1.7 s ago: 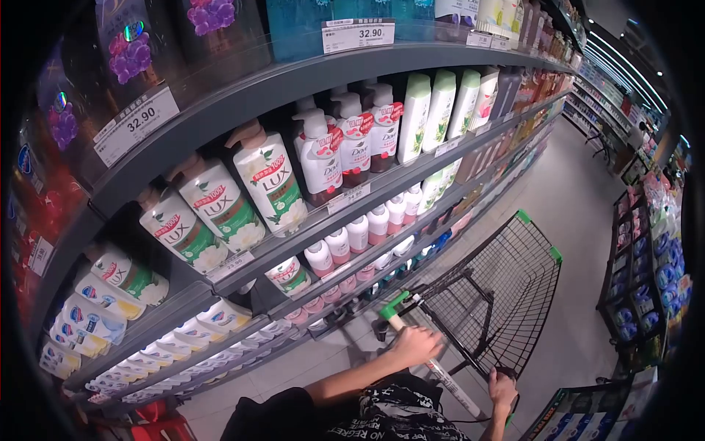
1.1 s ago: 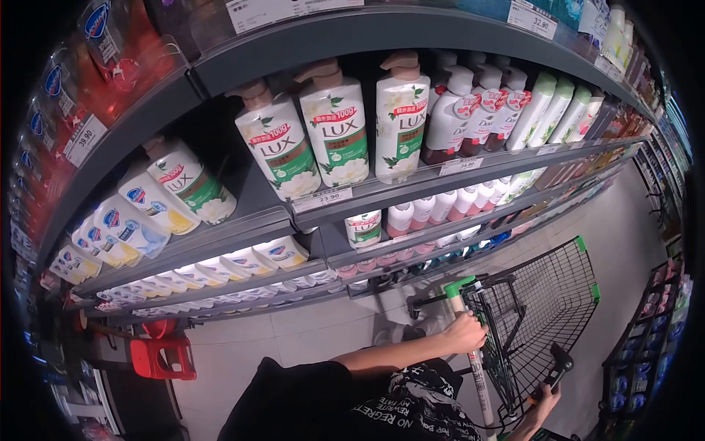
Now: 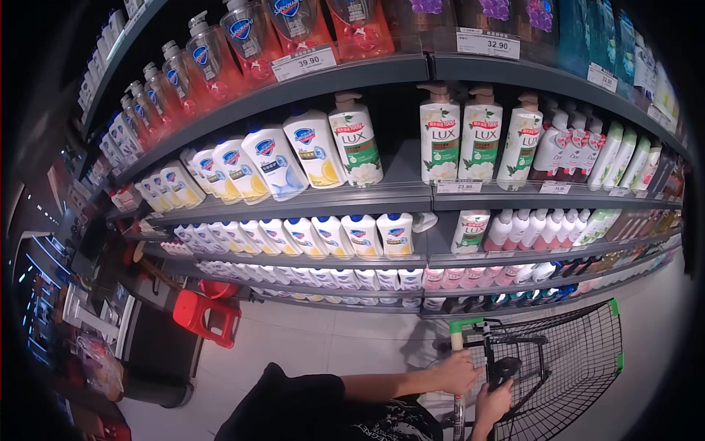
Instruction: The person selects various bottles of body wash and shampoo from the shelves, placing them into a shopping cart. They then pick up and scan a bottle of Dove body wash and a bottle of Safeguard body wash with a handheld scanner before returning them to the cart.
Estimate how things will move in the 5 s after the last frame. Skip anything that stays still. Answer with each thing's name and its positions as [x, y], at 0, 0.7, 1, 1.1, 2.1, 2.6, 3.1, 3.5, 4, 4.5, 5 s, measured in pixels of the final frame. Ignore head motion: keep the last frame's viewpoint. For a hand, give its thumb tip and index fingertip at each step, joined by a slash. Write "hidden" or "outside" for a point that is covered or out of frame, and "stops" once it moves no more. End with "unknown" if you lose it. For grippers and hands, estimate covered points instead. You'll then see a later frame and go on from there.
black wire shopping cart with green corners: [540, 369] [456, 384] [403, 385] [383, 387] [295, 384] [275, 376] [255, 356] [241, 343] [232, 338] [223, 333] [219, 326]
black handheld barcode scanner: [503, 372] [422, 387] [385, 384] [369, 381] [264, 354] [237, 341] [227, 325] [225, 316] [221, 315] [214, 319] [214, 318]
left hand: [469, 382]/[470, 373] [387, 399]/[389, 389] [345, 390]/[350, 382] [326, 385]/[330, 379] [238, 354]/[234, 352] [219, 342]/[216, 339] [213, 327]/[220, 324] [210, 316]/[213, 314] [205, 313]/[207, 312] [196, 315]/[198, 313] [196, 312]/[198, 311]
right hand: [486, 388]/[508, 382] [408, 400]/[428, 398] [369, 394]/[388, 397] [351, 392]/[368, 398] [250, 362]/[263, 368] [227, 348]/[237, 354] [216, 333]/[224, 338] [214, 327]/[221, 331] [211, 324]/[219, 330] [204, 325]/[213, 331] [206, 324]/[213, 328]

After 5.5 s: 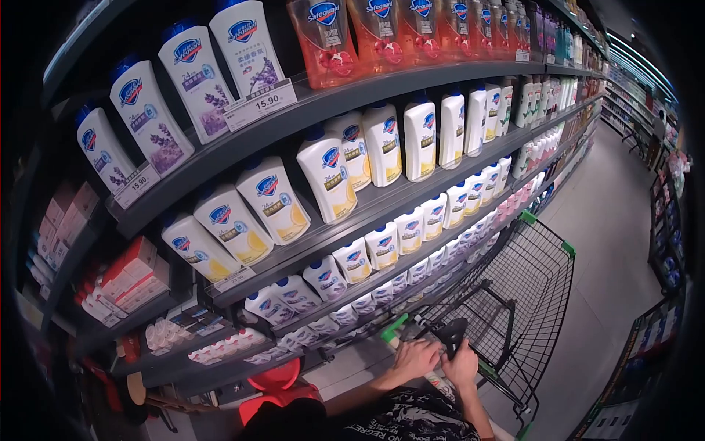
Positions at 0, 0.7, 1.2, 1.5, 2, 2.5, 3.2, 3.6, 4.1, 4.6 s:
black wire shopping cart with green corners: [501, 309] [513, 301] [529, 289] [534, 289] [539, 286] [545, 277] [552, 266] [552, 259] stops
black handheld barcode scanner: [453, 334] [469, 321] [488, 314] [500, 311] [510, 302] [518, 283] [523, 262] [523, 257] stops
white Safeguard pump bottle with yellow lemon label: [452, 130] [452, 130] [452, 130] [452, 130] [452, 130] [452, 130] [449, 120] [450, 119] [458, 135] [506, 181]
left hand: [437, 352]/[437, 348] [454, 340]/[455, 335] [474, 313]/[475, 308] [463, 229]/[459, 217] [444, 152]/[417, 135] [452, 159]/[434, 137] [465, 135]/[437, 124] [467, 129]/[442, 123] [473, 145]/[450, 129] [508, 191]/[486, 175]
right hand: [446, 356]/[462, 345] [461, 346]/[475, 336] [480, 339]/[496, 323] [491, 332]/[505, 321] [502, 325]/[515, 313] [510, 303]/[523, 293] [517, 282]/[528, 271] [517, 276]/[528, 266] [516, 274]/[529, 261] [520, 269]/[531, 257]

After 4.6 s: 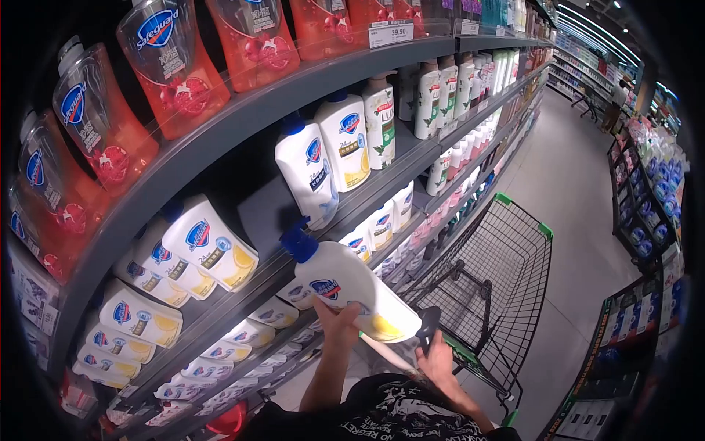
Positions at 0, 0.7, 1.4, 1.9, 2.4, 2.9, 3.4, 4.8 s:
black wire shopping cart with green corners: [479, 298] [483, 282] stops
black handheld barcode scanner: [427, 326] [480, 339] [504, 344] [502, 347] [497, 341] [494, 338] [454, 331] [452, 331]
white Safeguard pump bottle with yellow lemon label: [352, 289] [402, 301] [431, 287] [463, 281] [435, 300] [440, 292] stops
white Safeguard pump bottle with light blue label: [307, 174] [307, 174] [307, 174] [307, 174] [307, 174] [307, 174] [307, 174] [352, 184]
left hand: [353, 307]/[324, 273] [403, 292]/[425, 295] [430, 279]/[432, 272] [462, 290]/[461, 275] [426, 302]/[430, 295] [433, 303]/[438, 294] [347, 209]/[312, 195] [376, 196]/[331, 163]
right hand: [419, 350]/[436, 331] [470, 361]/[474, 352] [502, 362]/[495, 356] [499, 360]/[494, 359] [494, 354]/[489, 355] [491, 352]/[485, 348] [459, 350]/[445, 338] [455, 350]/[448, 343]

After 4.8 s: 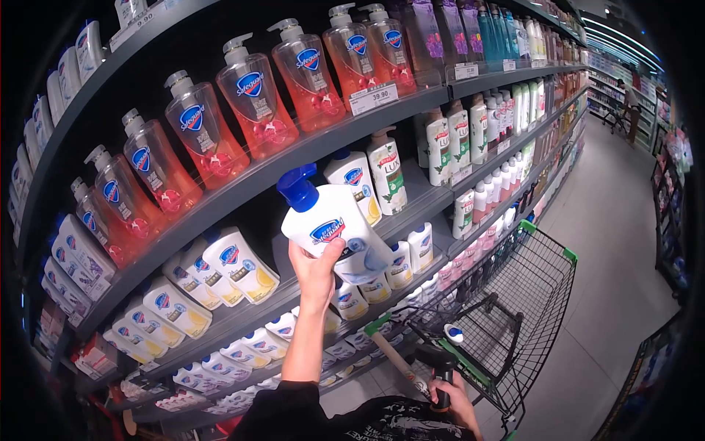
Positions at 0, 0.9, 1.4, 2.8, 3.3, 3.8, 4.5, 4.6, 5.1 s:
black wire shopping cart with green corners: [496, 314] [496, 314] [496, 314] [496, 314] [496, 314] [502, 311] [511, 297] [513, 292] [514, 278]
black handheld barcode scanner: [437, 366] [470, 379] [448, 395] [491, 384] [497, 376] [477, 364] [485, 343] [483, 344] [496, 320]
white Safeguard pump bottle with light blue label: [334, 229] [394, 326] [406, 339] [471, 348] [493, 331] stops
left hand: [343, 240]/[317, 214] [391, 302]/[425, 306] [414, 315]/[445, 325] [463, 349]/[470, 345] [476, 327]/[481, 319] [439, 354]/[431, 361] [458, 340]/[452, 343] [461, 338]/[455, 340] [462, 302]/[457, 303]
right hand: [436, 384]/[433, 376] [465, 402]/[467, 381] [446, 423]/[449, 403] [485, 400]/[484, 398] [491, 392]/[488, 390] [473, 381]/[471, 374] [486, 361]/[481, 353] [482, 364]/[478, 356] [495, 335]/[489, 329]

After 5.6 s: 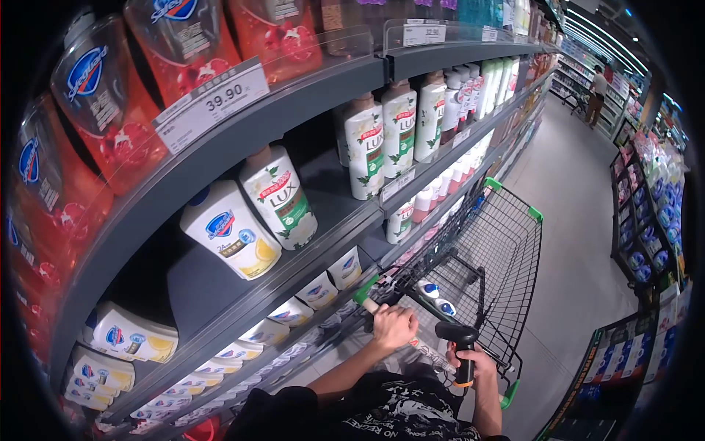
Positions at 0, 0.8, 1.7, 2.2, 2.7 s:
black wire shopping cart with green corners: [468, 276] [481, 263] [492, 256] [500, 250] [509, 247]
black handheld barcode scanner: [458, 340] [478, 328] [490, 314] [507, 299] [515, 292]
left hand: [414, 315]/[408, 318] [434, 311]/[430, 315] [452, 296]/[450, 299] [470, 284]/[468, 287] [483, 273]/[480, 276]
right hand: [462, 353]/[453, 345] [478, 346]/[471, 338] [493, 330]/[484, 321] [511, 315]/[500, 306] [518, 308]/[509, 296]

